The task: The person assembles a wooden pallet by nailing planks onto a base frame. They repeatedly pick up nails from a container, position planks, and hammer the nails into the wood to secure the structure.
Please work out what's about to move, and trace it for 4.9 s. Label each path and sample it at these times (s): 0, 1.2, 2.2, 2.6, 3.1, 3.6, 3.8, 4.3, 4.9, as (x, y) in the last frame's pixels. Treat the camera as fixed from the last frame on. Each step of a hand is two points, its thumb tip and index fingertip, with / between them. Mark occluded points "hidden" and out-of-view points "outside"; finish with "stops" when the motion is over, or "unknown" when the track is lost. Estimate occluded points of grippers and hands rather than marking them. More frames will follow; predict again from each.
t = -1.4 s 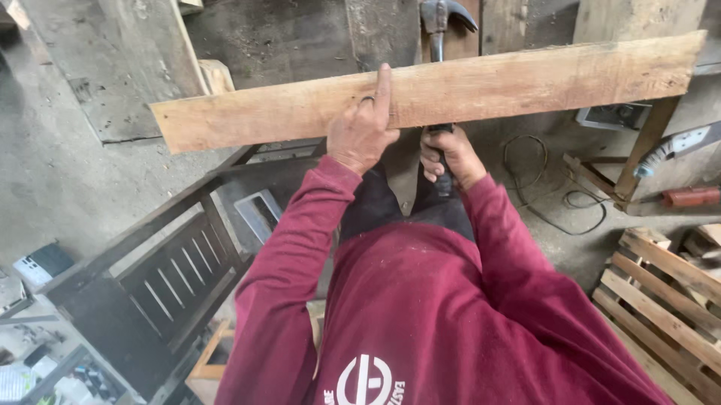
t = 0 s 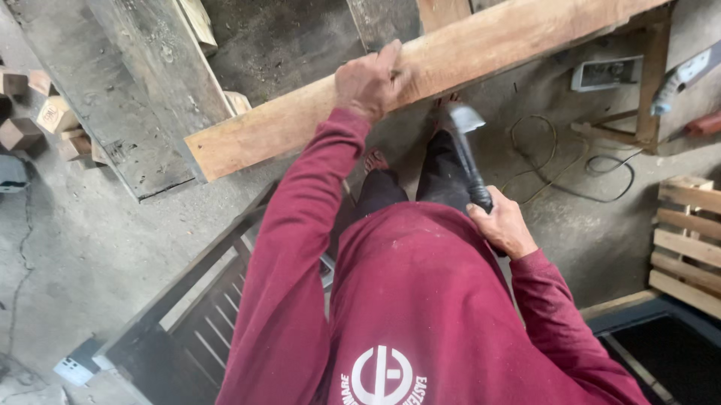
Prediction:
claw hammer with black grip: (469, 163) (411, 177) (466, 156) (468, 154) (471, 149) (514, 140) (473, 152) (483, 138) (489, 140)
handful of dark nails: hidden hidden (396, 72) (401, 87) (404, 92) (400, 85) (375, 77) (358, 70) (358, 67)
left hand: (417, 71)/(399, 43) (375, 50)/(377, 37) (409, 79)/(406, 65) (415, 88)/(415, 79) (420, 93)/(426, 81) (405, 87)/(412, 63) (371, 71)/(369, 57) (361, 69)/(358, 59) (362, 68)/(364, 63)
right hand: (473, 206)/(479, 199) (434, 223)/(436, 206) (468, 183)/(468, 190) (469, 184)/(472, 195) (467, 187)/(470, 195) (477, 182)/(478, 188) (461, 182)/(469, 189) (475, 167)/(475, 181) (472, 180)/(474, 195)

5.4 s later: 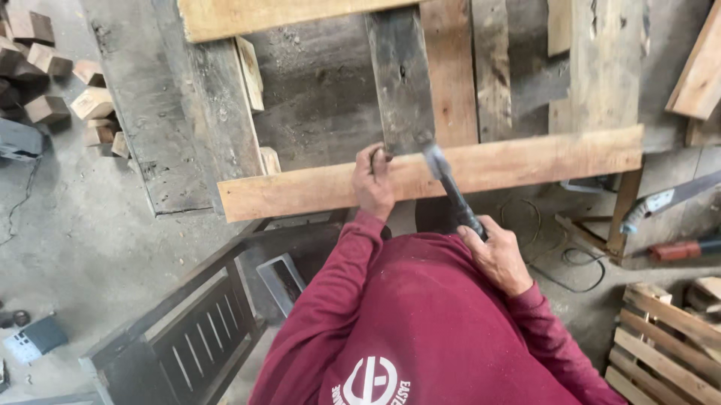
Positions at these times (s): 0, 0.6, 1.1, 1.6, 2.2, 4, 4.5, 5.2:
claw hammer with black grip: (453, 194) (459, 94) (480, 105) stops
pale yellow rough-edged plank: (295, 11) (295, 11) outside outside outside outside outside outside
left hand: (379, 156)/(381, 149) (421, 70)/(433, 88) outside/(449, 1) outside outside outside outside outside
right hand: (463, 230)/(470, 227) (522, 80)/(521, 51) outside outside outside outside unknown

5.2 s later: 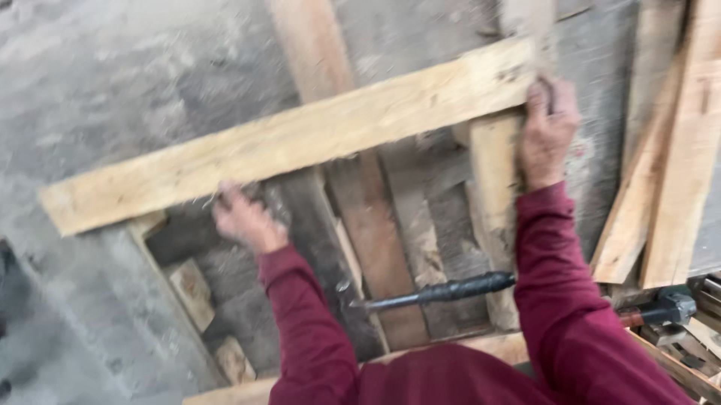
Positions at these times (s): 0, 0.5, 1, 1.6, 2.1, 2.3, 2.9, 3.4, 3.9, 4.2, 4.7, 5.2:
claw hammer with black grip: (424, 296) (424, 296) (424, 296) (424, 296) (424, 296) (424, 296) (433, 249) (427, 273) (379, 390) outside (376, 370) (491, 265)
pale yellow rough-edged plank: (302, 135) (418, 98) (452, 81) (382, 109) (390, 106) (459, 109) stops
handful of dark nails: hidden hidden hidden hidden hidden (469, 112) (422, 207) (360, 326) outside outside outside (402, 323)
left hand: (222, 183)/(227, 187) (521, 129)/(501, 47) (522, 118)/(501, 45) (510, 99)/(493, 51) (518, 97)/(499, 43) (472, 80)/(483, 84) (412, 198)/(415, 189) (335, 310)/(350, 310) outside outside outside (384, 311)/(393, 314)
right hand: (538, 86)/(540, 76) (560, 94)/(569, 72) (564, 88)/(570, 65) (547, 84)/(555, 63) (546, 85)/(562, 60) (545, 132)/(562, 110) (461, 264)/(456, 241) (451, 296)/(453, 280) outside outside outside (490, 326)/(489, 314)

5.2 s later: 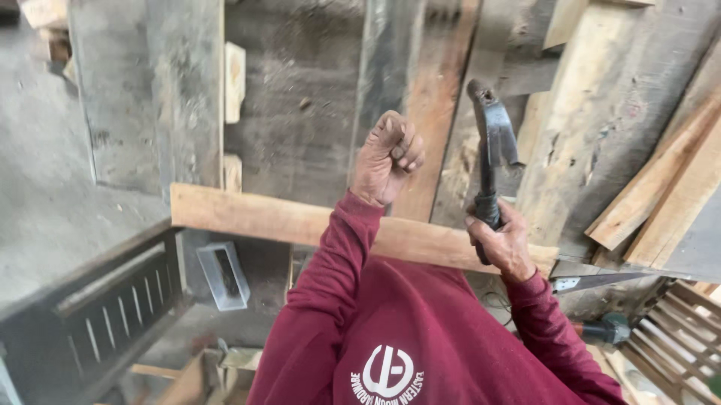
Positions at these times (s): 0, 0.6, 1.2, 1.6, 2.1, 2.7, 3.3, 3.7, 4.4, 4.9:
claw hammer with black grip: (487, 174) (587, 123) (618, 112) (660, 62) (716, 17) (674, 19) (697, 11) (710, 6) (390, 62) (264, 28)
handful of dark nails: (400, 150) (582, 30) outside outside outside outside outside outside (295, 34) outside
left hand: (387, 128)/(394, 138) (607, 18)/(606, 27) outside outside outside outside outside outside (294, 23)/(300, 17) outside
right hand: (470, 223)/(472, 214) (550, 164)/(551, 162) (587, 150)/(582, 145) (625, 108)/(618, 113) (674, 66)/(650, 77) (639, 70)/(620, 86) (694, 59)/(665, 76) (673, 61)/(641, 76) (392, 119)/(396, 125) (282, 74)/(292, 86)

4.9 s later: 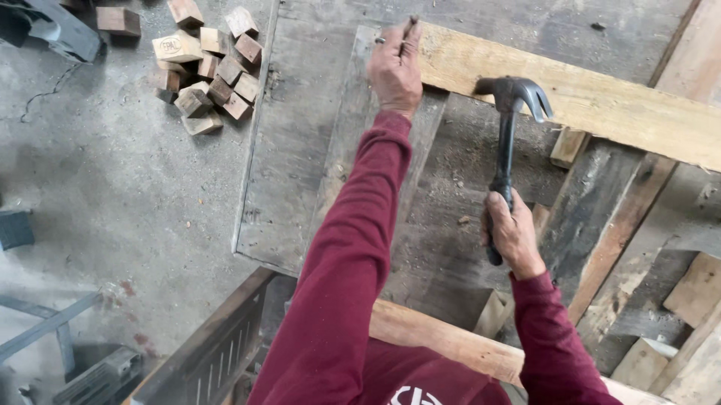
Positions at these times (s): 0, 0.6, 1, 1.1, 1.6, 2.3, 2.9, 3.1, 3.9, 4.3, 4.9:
claw hammer with black grip: (505, 160) (482, 124) (473, 96) (499, 92) (491, 187) (491, 187) (485, 147) (486, 141) (465, 151) (467, 151) (480, 158)
handful of dark nails: (407, 36) (411, 48) (416, 45) (409, 41) (399, 21) (403, 24) (391, 24) (396, 31) hidden hidden (399, 29)
left hand: (412, 34)/(408, 28) (421, 42)/(417, 28) (421, 46)/(419, 31) (415, 36)/(411, 17) (428, 23)/(431, 21) (426, 18)/(435, 23) (418, 12)/(427, 18) (423, 24)/(415, 18) (418, 24)/(412, 28) (419, 22)/(414, 27) (413, 21)/(411, 14)
right hand: (491, 193)/(488, 200) (478, 167)/(477, 174) (480, 143)/(481, 152) (490, 150)/(488, 157) (486, 223)/(479, 232) (484, 224)/(478, 231) (474, 178)/(476, 184) (473, 172)/(476, 178) (452, 170)/(448, 176) (447, 175)/(440, 181) (458, 199)/(461, 201)

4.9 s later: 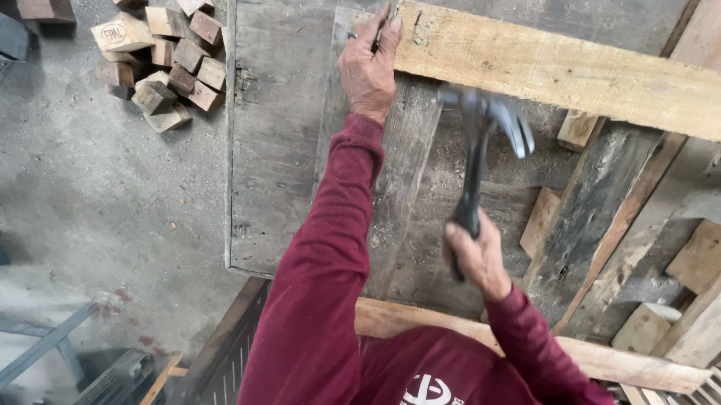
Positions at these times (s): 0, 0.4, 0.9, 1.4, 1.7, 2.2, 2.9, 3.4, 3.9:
claw hammer with black grip: (472, 180) (475, 133) (474, 135) (486, 131) (546, 109) (553, 119) (491, 130) (615, 182) (626, 177)
handful of dark nails: (380, 34) hidden hidden hidden hidden hidden hidden (487, 135) (627, 137)
left hand: (397, 27)/(392, 14) (368, 28)/(371, 16) (383, 1)/(392, 8) (372, 4)/(373, 12) (365, 14)/(367, 22) (373, 15)/(355, 19) (362, 23)/(350, 21) (471, 111)/(481, 106) (619, 107)/(637, 92)
right hand: (450, 225)/(453, 225) (454, 179)/(458, 182) (453, 180)/(456, 181) (476, 179)/(473, 175) (505, 152)/(505, 152) (521, 161)/(518, 155) (498, 185)/(499, 188) (618, 218)/(643, 219) (642, 215)/(657, 220)

